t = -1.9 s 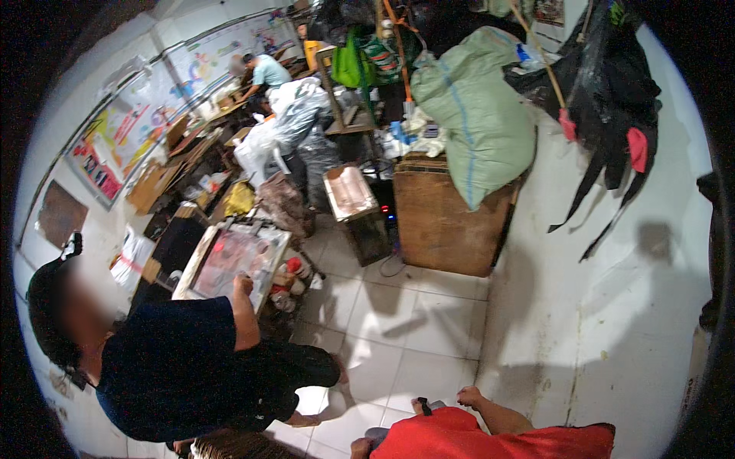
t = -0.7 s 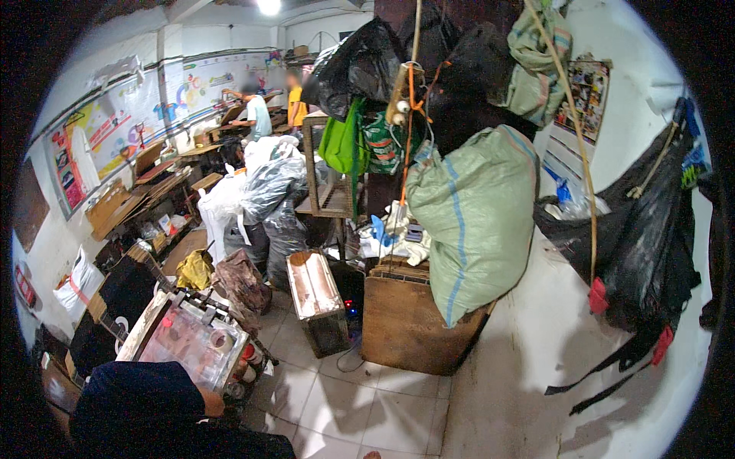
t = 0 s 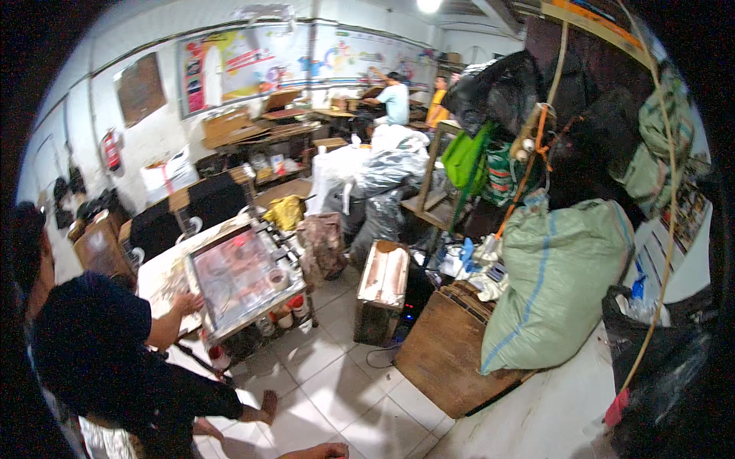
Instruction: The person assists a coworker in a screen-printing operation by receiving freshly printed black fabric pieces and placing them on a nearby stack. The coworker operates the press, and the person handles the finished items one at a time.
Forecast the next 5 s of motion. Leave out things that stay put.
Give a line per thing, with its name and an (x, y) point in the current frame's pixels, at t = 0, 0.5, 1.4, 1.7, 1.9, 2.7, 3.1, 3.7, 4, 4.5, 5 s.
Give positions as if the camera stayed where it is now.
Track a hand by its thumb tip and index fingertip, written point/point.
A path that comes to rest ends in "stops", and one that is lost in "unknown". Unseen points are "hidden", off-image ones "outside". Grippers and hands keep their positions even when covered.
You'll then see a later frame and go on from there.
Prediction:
left hand: (336, 440)/(332, 437) (337, 458)/(332, 457) (312, 458)/(313, 457) (300, 456)/(301, 456) outside outside outside outside outside outside outside
right hand: (416, 457)/(415, 458) (409, 446)/(408, 447) (381, 443)/(380, 443) (370, 447)/(369, 447) (361, 454)/(360, 453) outside outside outside outside outside outside

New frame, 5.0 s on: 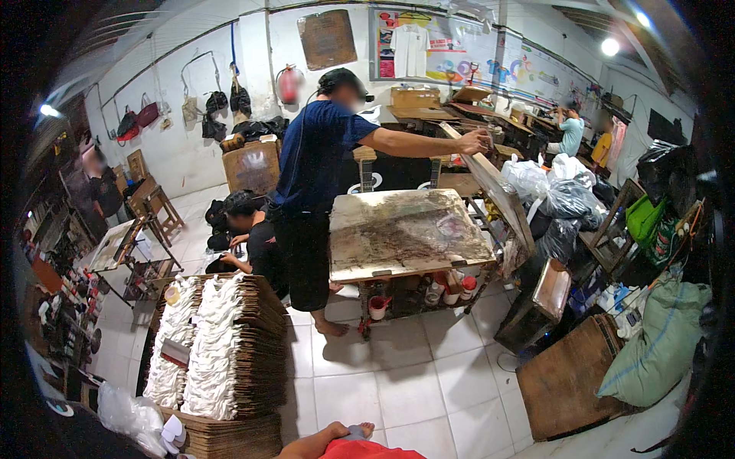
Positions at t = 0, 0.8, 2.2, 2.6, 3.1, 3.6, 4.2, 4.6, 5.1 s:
left hand: (347, 435)/(347, 434) (338, 438)/(334, 440) (336, 433)/(327, 435) (326, 426)/(324, 426) (311, 423)/(305, 424) (307, 416)/(314, 416) (323, 419)/(330, 418) (335, 424)/(334, 423) (336, 420)/(335, 418)
right hand: outside (408, 416)/(410, 415) outside outside (388, 447)/(391, 444) (384, 457)/(386, 457) (399, 458)/(403, 454) (413, 455)/(415, 450) (413, 457)/(414, 453)

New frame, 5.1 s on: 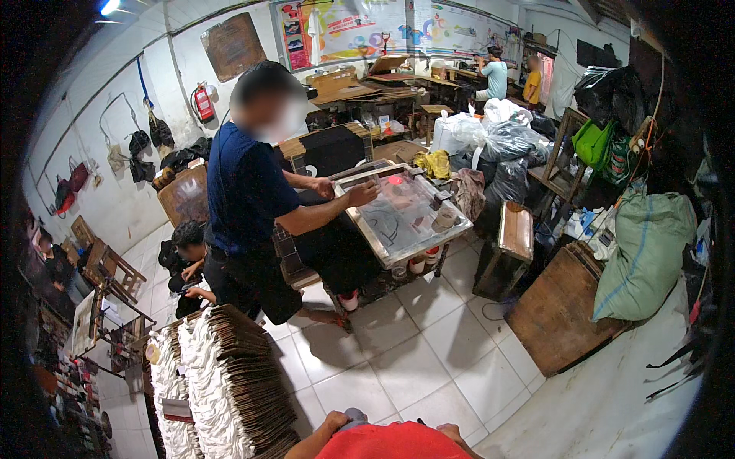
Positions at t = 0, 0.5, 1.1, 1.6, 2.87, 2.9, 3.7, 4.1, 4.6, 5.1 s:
left hand: (348, 423)/(346, 421) (354, 411)/(349, 410) (355, 409)/(350, 411) (353, 411)/(350, 413) (350, 413)/(347, 412) (350, 411)/(348, 410) (338, 369)/(335, 372) (342, 360)/(339, 363) (349, 374)/(345, 377) (343, 375)/(341, 377)
right hand: (435, 433)/(435, 429) (434, 436)/(435, 434) (430, 439)/(430, 438) (430, 439)/(433, 435) (432, 441)/(434, 435) (433, 439)/(435, 433) (419, 409)/(418, 409) (417, 416)/(419, 414) (435, 412)/(433, 411) (436, 406)/(433, 407)

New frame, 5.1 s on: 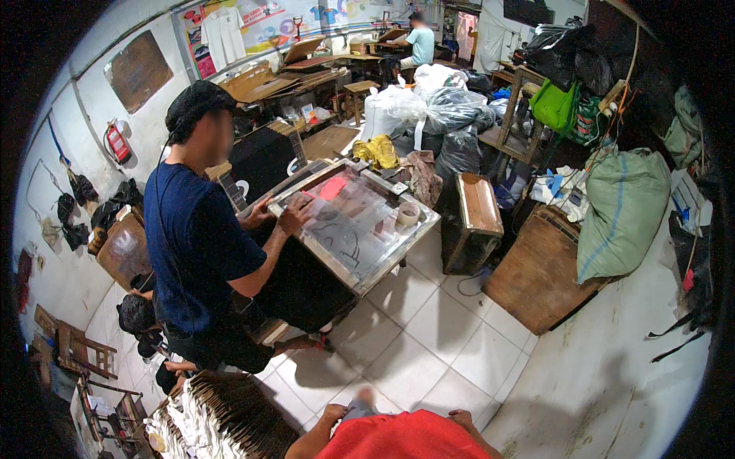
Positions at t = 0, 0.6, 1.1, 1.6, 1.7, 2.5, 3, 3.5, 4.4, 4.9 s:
board with printed black fabric: (301, 287) (301, 287) (301, 287) (301, 287) (290, 234) (380, 385) outside outside outside (116, 455)
left hand: (348, 409)/(346, 411) (317, 399)/(319, 400) (272, 361)/(274, 360) (247, 334)/(247, 337) (247, 332)/(246, 336) (325, 446)/(319, 430) outside outside outside outside
right hand: (451, 412)/(448, 413) (431, 410)/(431, 407) (430, 415)/(431, 412) (344, 294)/(346, 294) (336, 267)/(337, 268) (485, 366)/(473, 355) outside outside (247, 424)/(241, 434) (196, 421)/(195, 421)

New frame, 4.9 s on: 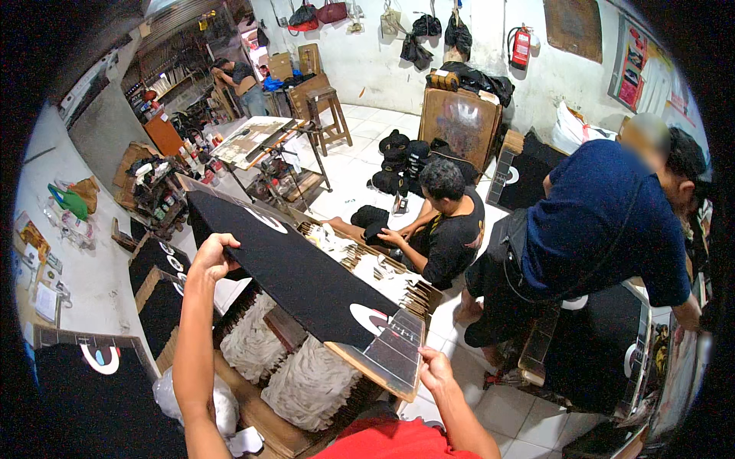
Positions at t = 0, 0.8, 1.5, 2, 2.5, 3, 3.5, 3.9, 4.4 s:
board with printed black fabric: (310, 281) (316, 261) (315, 258) (315, 259) (306, 256) (308, 317) outside outside outside
left hand: (237, 242)/(238, 240) (254, 220)/(253, 218) (252, 219)/(252, 218) (252, 219)/(250, 218) (242, 194)/(244, 195) (219, 234)/(228, 205) outside outside outside
right hand: (421, 348)/(419, 345) (411, 324)/(410, 321) (412, 322)/(410, 319) (413, 323)/(411, 320) (385, 350)/(382, 347) (434, 430)/(441, 416) outside outside outside

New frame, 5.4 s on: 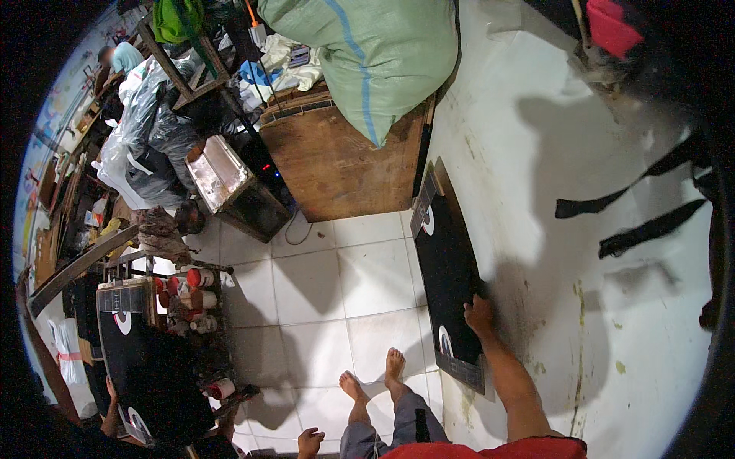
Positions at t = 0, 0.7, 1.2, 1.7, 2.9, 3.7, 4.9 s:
board with printed black fabric: (149, 367) (149, 367) (149, 367) (149, 367) (149, 367) (149, 367) (135, 383)
left hand: (322, 434)/(316, 429) (330, 433)/(324, 429) (324, 443)/(320, 439) (305, 457)/(306, 454) (311, 454)/(312, 451) outside outside
right hand: (467, 306)/(474, 301) (465, 298)/(471, 293) (469, 296)/(479, 285) (453, 347)/(465, 321) (453, 327)/(472, 309) (361, 400)/(369, 391) (150, 390)/(150, 381)

